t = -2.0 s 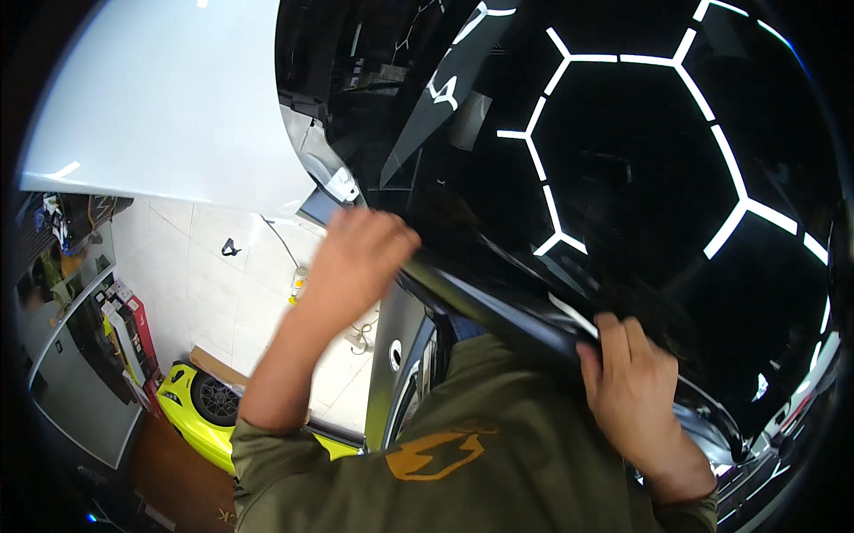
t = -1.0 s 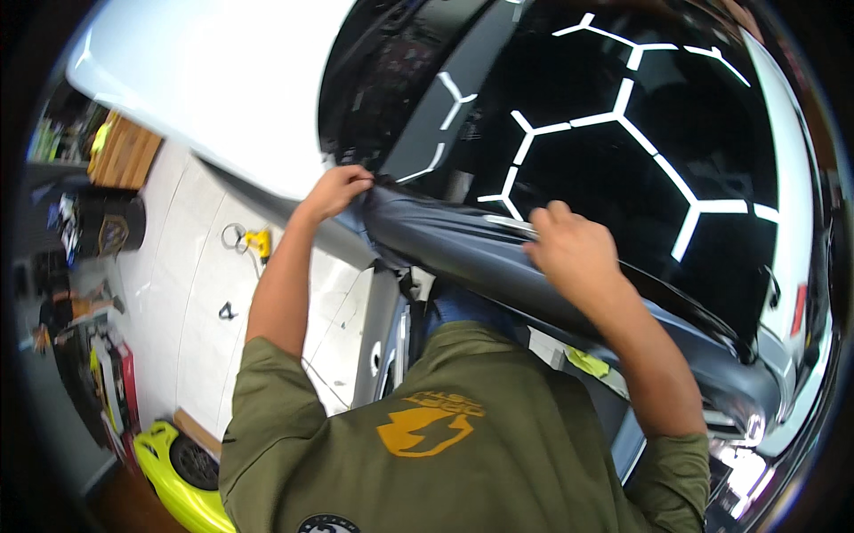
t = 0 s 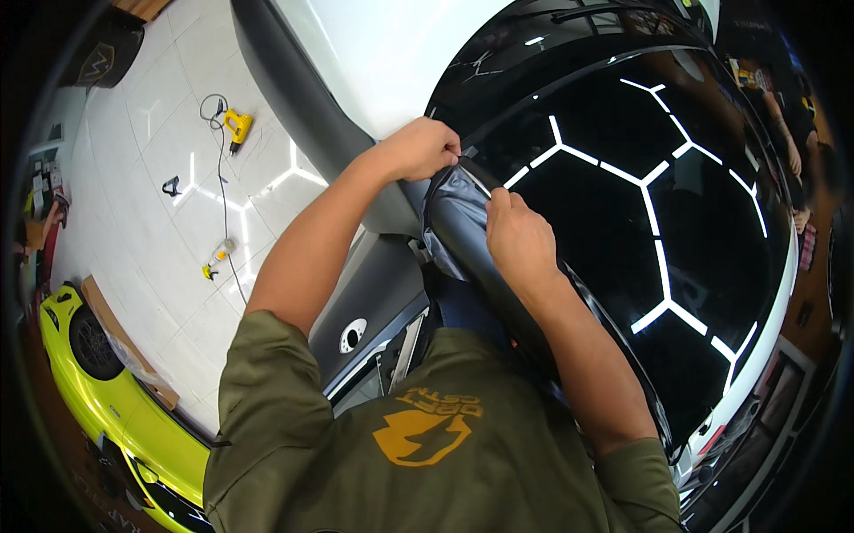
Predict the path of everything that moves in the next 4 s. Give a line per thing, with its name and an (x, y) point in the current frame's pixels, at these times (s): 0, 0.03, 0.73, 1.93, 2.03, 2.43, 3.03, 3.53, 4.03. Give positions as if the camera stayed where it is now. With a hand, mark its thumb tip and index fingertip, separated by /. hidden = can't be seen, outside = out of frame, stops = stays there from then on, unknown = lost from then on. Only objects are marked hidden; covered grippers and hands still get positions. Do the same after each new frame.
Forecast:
silver utility knife: (478, 183) (476, 186) (470, 182) (486, 203) (493, 210) (518, 239) (543, 265) (586, 317) (585, 313)
black vinyl wrap strip: (480, 175) (479, 177) (475, 171) (492, 189) (494, 191) (514, 194) (534, 235) (567, 272) (590, 293)
left hand: (452, 162)/(451, 157) (453, 161)/(452, 157) (446, 154)/(444, 153) (465, 166)/(470, 162) (467, 165)/(470, 160) (486, 181)/(508, 171) (511, 198)/(512, 193) (511, 190)/(520, 182) (584, 274)/(580, 264)
right hand: (488, 207)/(502, 211) (488, 208)/(502, 212) (492, 219)/(491, 188) (501, 241)/(505, 213) (508, 250)/(512, 220) (530, 275)/(534, 245) (550, 305)/(557, 273) (591, 358)/(599, 326) (587, 348)/(601, 323)

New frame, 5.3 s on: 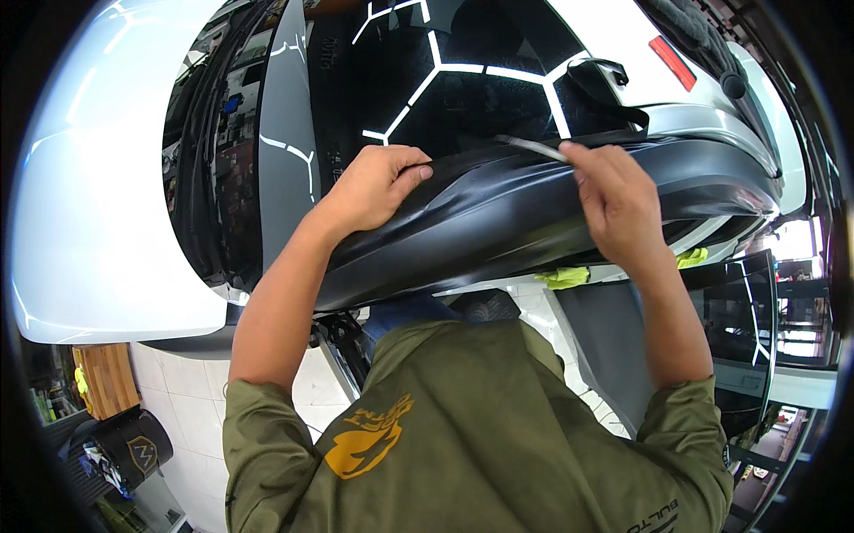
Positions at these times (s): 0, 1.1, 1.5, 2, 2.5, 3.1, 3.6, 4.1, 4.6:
silver utility knife: (538, 148) (415, 203) (481, 185) (561, 153) (612, 137) (661, 143) (654, 163) (595, 153) (640, 145)
black vinyl wrap strip: (460, 163) (450, 154) (454, 158) (452, 148) (457, 147) (580, 148) (586, 133) (584, 136) (582, 129)
left hand: (428, 171)/(424, 169) (422, 161)/(416, 163) (415, 157)/(403, 158) (408, 140)/(399, 142) (415, 148)/(411, 126) (558, 156)/(564, 141) (565, 155)/(569, 142) (560, 129)/(557, 125) (563, 116)/(560, 113)
right hand: (578, 185)/(559, 153) (456, 214)/(452, 199) (523, 199)/(511, 178) (603, 165)/(591, 147) (648, 147)/(638, 130) (695, 160)/(692, 137) (680, 166)/(673, 139) (635, 171)/(624, 145) (676, 158)/(666, 136)

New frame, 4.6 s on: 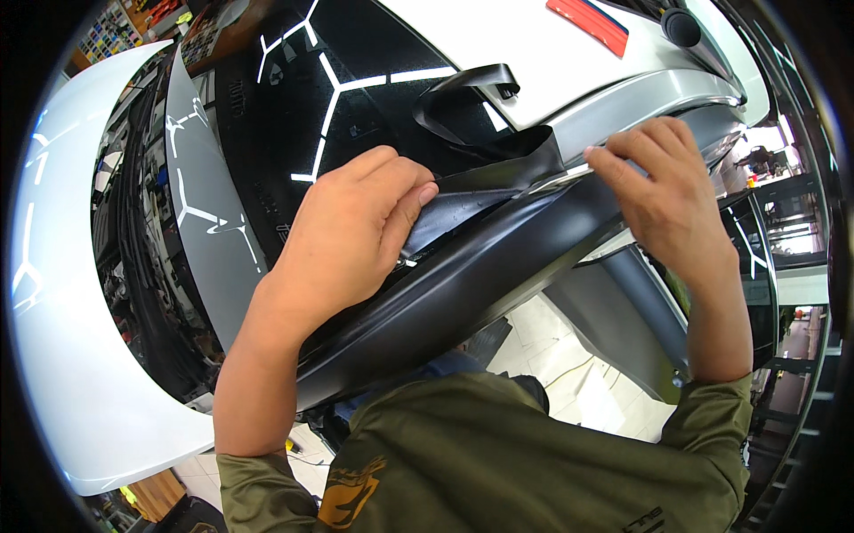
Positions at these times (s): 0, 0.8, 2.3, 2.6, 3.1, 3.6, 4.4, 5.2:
silver utility knife: (560, 177) (605, 140) (426, 58) (330, 102) (386, 97) (515, 42) (564, 44) (271, 330)
black vinyl wrap strip: (460, 200) (346, 138) (208, 378) (212, 355) (196, 333) (247, 499) (338, 491) hidden
left hand: (427, 193)/(423, 187) (301, 120)/(298, 119) (177, 381)/(176, 374) (184, 350)/(186, 350) (190, 313)/(174, 314) (244, 512)/(241, 511) (305, 515)/(307, 511) (300, 317)/(353, 307)
right hand: (619, 179)/(598, 155) (660, 145)/(645, 124) (476, 69)/(457, 52) (357, 99)/(344, 90) (421, 103)/(404, 95) (534, 93)/(516, 66) (575, 70)/(547, 63) (558, 182)/(543, 109)

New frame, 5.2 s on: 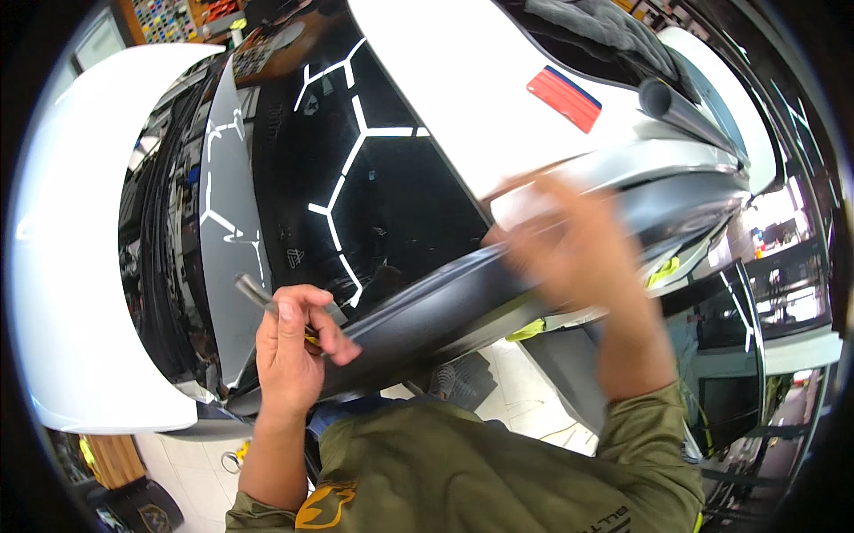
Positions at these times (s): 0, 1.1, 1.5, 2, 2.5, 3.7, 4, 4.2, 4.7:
silver utility knife: (271, 305) (376, 366) (364, 367) (342, 356) (325, 327) (329, 319) (273, 350) (267, 343) (252, 365)
red squeegee with blue edge: (564, 99) (481, 281) (453, 302) (395, 323) (360, 338) (329, 364) (312, 376) (303, 350) (277, 364)
left hand: (295, 301)/(336, 307) (364, 348)/(372, 328) (356, 348)/(359, 333) (322, 355)/(323, 340) (310, 344)/(310, 336) (316, 339)/(313, 333) (269, 364)/(268, 358) (267, 366)/(267, 361) (252, 378)/(253, 373)
right hand: (506, 237)/(499, 178) (513, 302)/(500, 277) (492, 316)/(465, 285) (444, 329)/(412, 310) (403, 337)/(374, 326) (358, 369)/(341, 354) (339, 373)/(317, 363) (326, 352)/(313, 342) (291, 363)/(286, 355)

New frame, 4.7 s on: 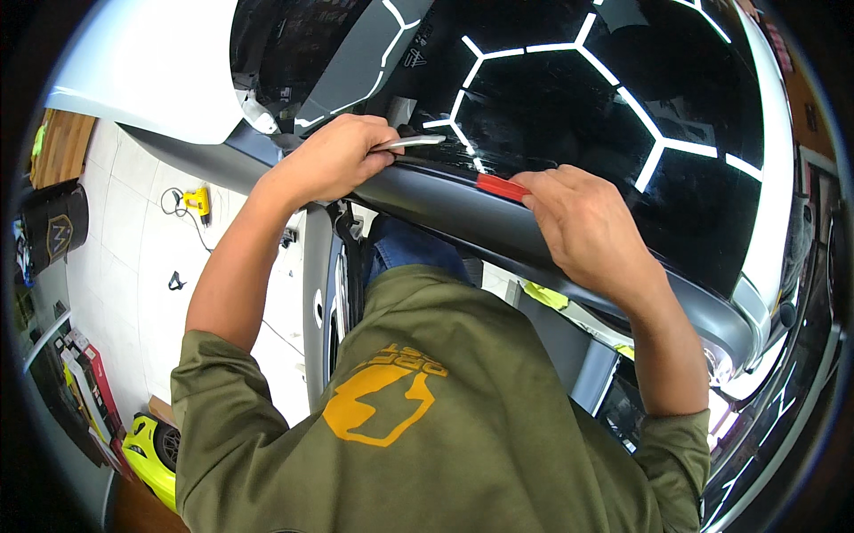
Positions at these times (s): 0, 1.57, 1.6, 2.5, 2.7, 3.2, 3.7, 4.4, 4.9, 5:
silver utility knife: (404, 143) (327, 139) (318, 141) (284, 143) (291, 129) (264, 169) (288, 103) (356, 179) (527, 219) (559, 225)
red squeegee with blue edge: (506, 189) (381, 171) (377, 169) (301, 162) (289, 158) (289, 131) (299, 151) (612, 259) (746, 320) (740, 322)
left hand: (389, 158)/(390, 152) (299, 153)/(302, 148) (294, 154)/(298, 149) (273, 159)/(279, 152) (279, 153)/(278, 150) (270, 161)/(270, 158) (282, 129)/(282, 123) (342, 181)/(357, 162) (518, 210)/(536, 192) (545, 216)/(563, 199)
right hand: (537, 209)/(526, 191) (413, 193)/(404, 174) (409, 193)/(401, 172) (325, 181)/(315, 155) (311, 176)/(305, 158) (302, 133)/(312, 135) (322, 169)/(324, 160) (637, 287)/(631, 254) (746, 342)/(750, 318) (745, 344)/(749, 323)

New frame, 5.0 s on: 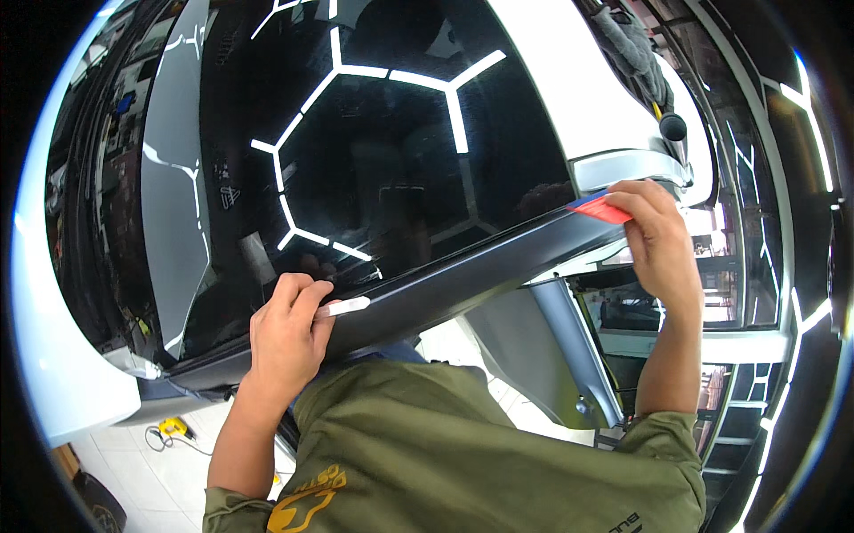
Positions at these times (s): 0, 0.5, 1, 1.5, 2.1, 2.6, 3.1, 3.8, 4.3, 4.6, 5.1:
silver utility knife: (342, 306) (432, 254) (415, 261) (328, 293) (328, 317) (317, 313) (334, 296) (337, 301) (392, 272) (384, 272) (388, 265)
red squeegee with blue edge: (604, 208) (568, 216) (577, 217) (661, 189) (552, 230) (478, 272) (425, 296) (496, 252) (547, 232) (506, 260) (477, 254)
left hand: (327, 309)/(324, 288) (418, 264)/(406, 252) (409, 259)/(403, 252) (350, 284)/(347, 281) (327, 311)/(331, 294) (309, 319)/(310, 305) (318, 314)/(314, 306) (321, 312)/(319, 300) (373, 283)/(361, 278) stops
right hand: (630, 221)/(615, 199) (605, 217)/(593, 206) (606, 219)/(594, 207) (648, 213)/(636, 149) (577, 236)/(568, 223) (514, 276)/(508, 259) (463, 293)/(451, 278) (535, 252)/(521, 239) (582, 238)/(563, 218) (544, 256)/(528, 244) (515, 257)/(504, 241)

